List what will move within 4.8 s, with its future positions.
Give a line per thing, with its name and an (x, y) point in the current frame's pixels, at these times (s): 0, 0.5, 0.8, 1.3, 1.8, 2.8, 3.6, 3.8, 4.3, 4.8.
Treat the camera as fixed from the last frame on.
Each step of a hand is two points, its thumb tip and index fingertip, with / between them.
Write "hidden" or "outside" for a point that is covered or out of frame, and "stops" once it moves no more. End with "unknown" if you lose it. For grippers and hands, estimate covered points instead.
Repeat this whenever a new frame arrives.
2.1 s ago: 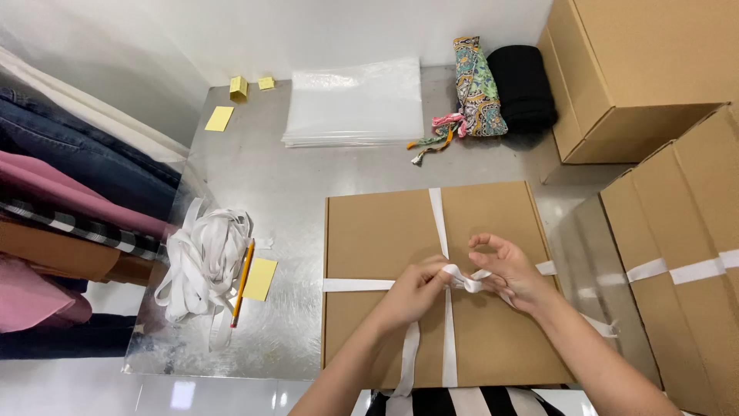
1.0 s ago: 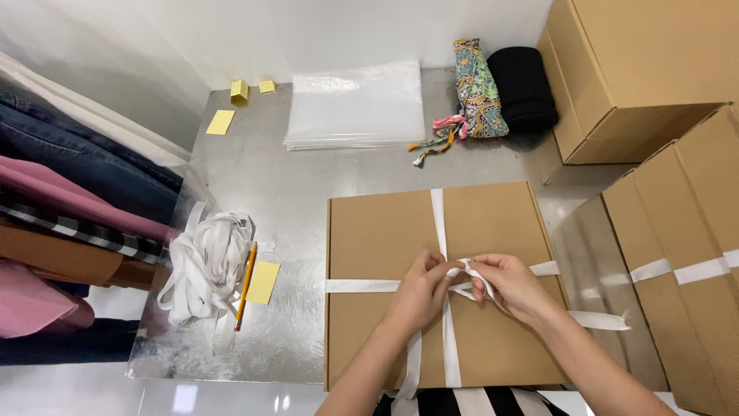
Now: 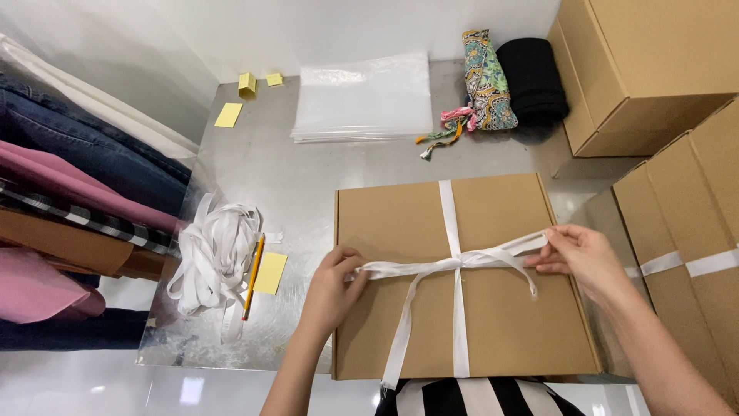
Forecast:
left hand: (364, 271)/(368, 269) (548, 309)/(535, 273) (460, 246)/(437, 218) (411, 248)/(407, 225) (430, 286)/(438, 290) (439, 247)/(432, 241) (422, 292)/(419, 277) (423, 295)/(422, 286) (358, 268)/(363, 278) (266, 311)/(251, 310)
right hand: (547, 231)/(545, 246) (429, 203)/(419, 209) (496, 223)/(493, 208) (530, 275)/(521, 268) (530, 276)/(518, 267) (517, 191)/(519, 175) (527, 274)/(530, 268) (510, 306)/(503, 301) (558, 242)/(541, 243) (379, 289)/(369, 291)

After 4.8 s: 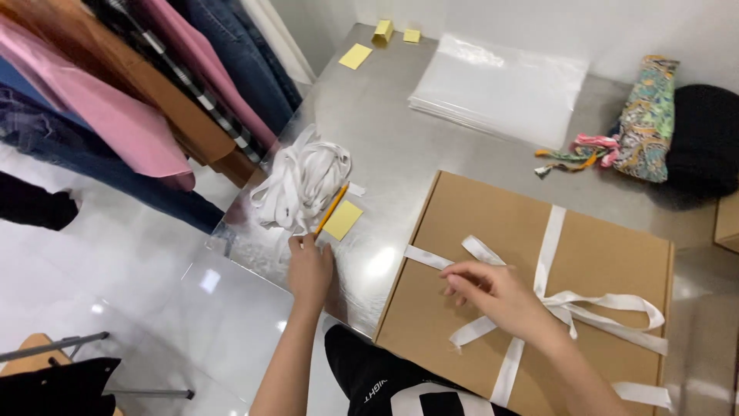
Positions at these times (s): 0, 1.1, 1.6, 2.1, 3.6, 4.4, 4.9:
yellow pencil: (330, 211) (322, 226) (493, 267) (554, 257) (666, 283) (725, 321) (737, 321)
yellow sticky note: (342, 220) (342, 220) (342, 220) (338, 223) (626, 247) (645, 295) (655, 295)
left hand: (327, 248)/(314, 242) (313, 248)/(313, 243) (455, 295)/(458, 290) (348, 245)/(321, 227) (595, 244)/(578, 262) (631, 260)/(635, 252) (638, 265)/(639, 263)
right hand: (453, 279)/(441, 275) (436, 301)/(426, 297) (481, 257)/(457, 262) (541, 250)/(518, 250) (596, 272)/(591, 244) (639, 288)/(624, 290) (640, 282)/(639, 301)

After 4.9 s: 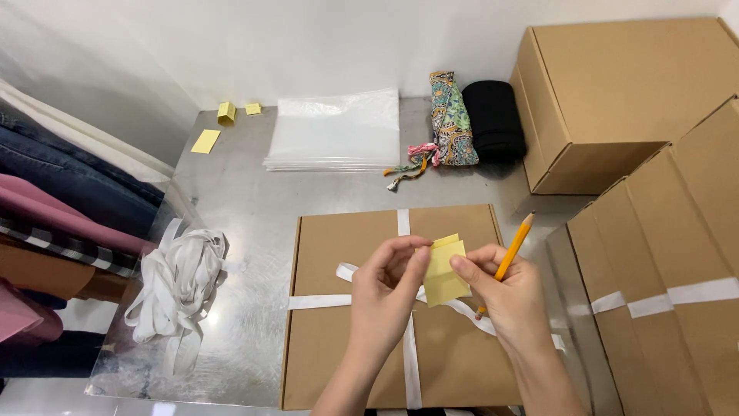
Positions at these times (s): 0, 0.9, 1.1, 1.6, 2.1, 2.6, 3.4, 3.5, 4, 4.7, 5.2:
yellow pencil: (506, 265) (505, 257) (508, 258) (503, 257) (501, 256) (500, 257) (488, 257) (490, 255) (497, 256) (476, 242) (451, 201)
yellow sticky note: (446, 270) (442, 269) (442, 270) (440, 273) (438, 275) (438, 279) (436, 302) (438, 301) (446, 294) (435, 285) (442, 240)
left hand: (425, 252)/(431, 248) (429, 254)/(430, 245) (428, 256)/(427, 241) (425, 257)/(429, 243) (420, 258)/(421, 236) (420, 259)/(426, 245) (439, 281)/(435, 246) (443, 284)/(438, 246) (431, 277)/(439, 260) (452, 302)/(405, 227) (430, 230)/(416, 204)
right hand: (455, 258)/(463, 273) (455, 251)/(465, 259) (456, 252)/(470, 260) (452, 253)/(465, 262) (449, 254)/(453, 248) (449, 258)/(449, 259) (447, 269)/(452, 279) (448, 267)/(453, 274) (458, 259)/(462, 267) (440, 254)/(440, 252) (432, 217)/(438, 211)

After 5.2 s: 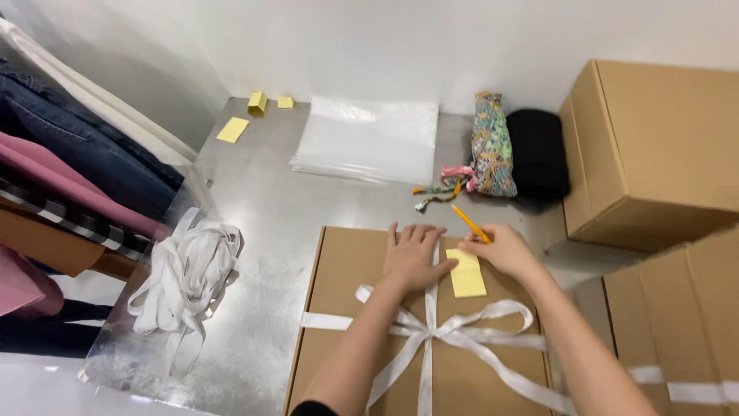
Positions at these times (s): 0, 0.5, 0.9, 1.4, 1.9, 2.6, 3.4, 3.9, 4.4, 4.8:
yellow pencil: (480, 233) (566, 203) (506, 249) (510, 251) (509, 249) (510, 247) (511, 248) (522, 245) stops
right hand: (458, 247)/(464, 241) (536, 215)/(531, 199) (518, 223)/(467, 218) (468, 242)/(473, 255) (471, 242)/(473, 256) (474, 244)/(476, 259) (475, 247)/(479, 259) (483, 243)/(484, 258) stops

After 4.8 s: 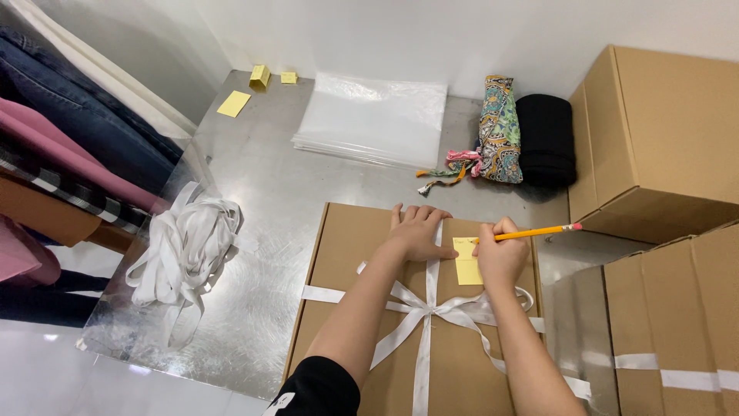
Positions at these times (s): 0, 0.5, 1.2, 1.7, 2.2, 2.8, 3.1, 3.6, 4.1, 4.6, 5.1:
yellow pencil: (525, 233) (527, 234) (531, 235) (533, 237) (515, 231) (516, 232) (514, 232) (534, 230) (536, 247) (532, 245) (529, 242)
right hand: (487, 229)/(485, 243) (489, 226)/(486, 241) (496, 227)/(491, 240) (491, 224)/(487, 238) (479, 231)/(478, 245) (477, 231)/(477, 246) (478, 230)/(477, 246) (489, 228)/(490, 243) (491, 215)/(494, 211) (467, 222)/(477, 229) (472, 224)/(481, 242)

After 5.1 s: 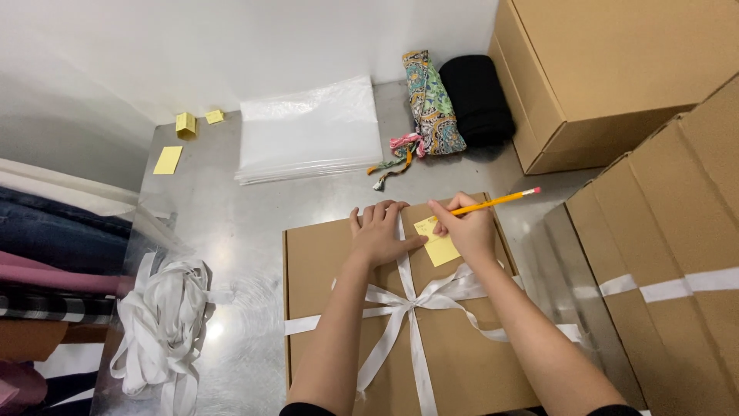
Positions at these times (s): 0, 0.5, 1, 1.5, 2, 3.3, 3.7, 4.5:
yellow pencil: (485, 205) (479, 202) (503, 205) (504, 208) (503, 205) (515, 192) (509, 206) (479, 211)
right hand: (428, 204)/(441, 219) (439, 207)/(445, 224) (451, 189)/(453, 199) (454, 190)/(457, 192) (453, 190)/(455, 194) (458, 189)/(460, 194) (453, 190)/(462, 188) (433, 207)/(442, 222)

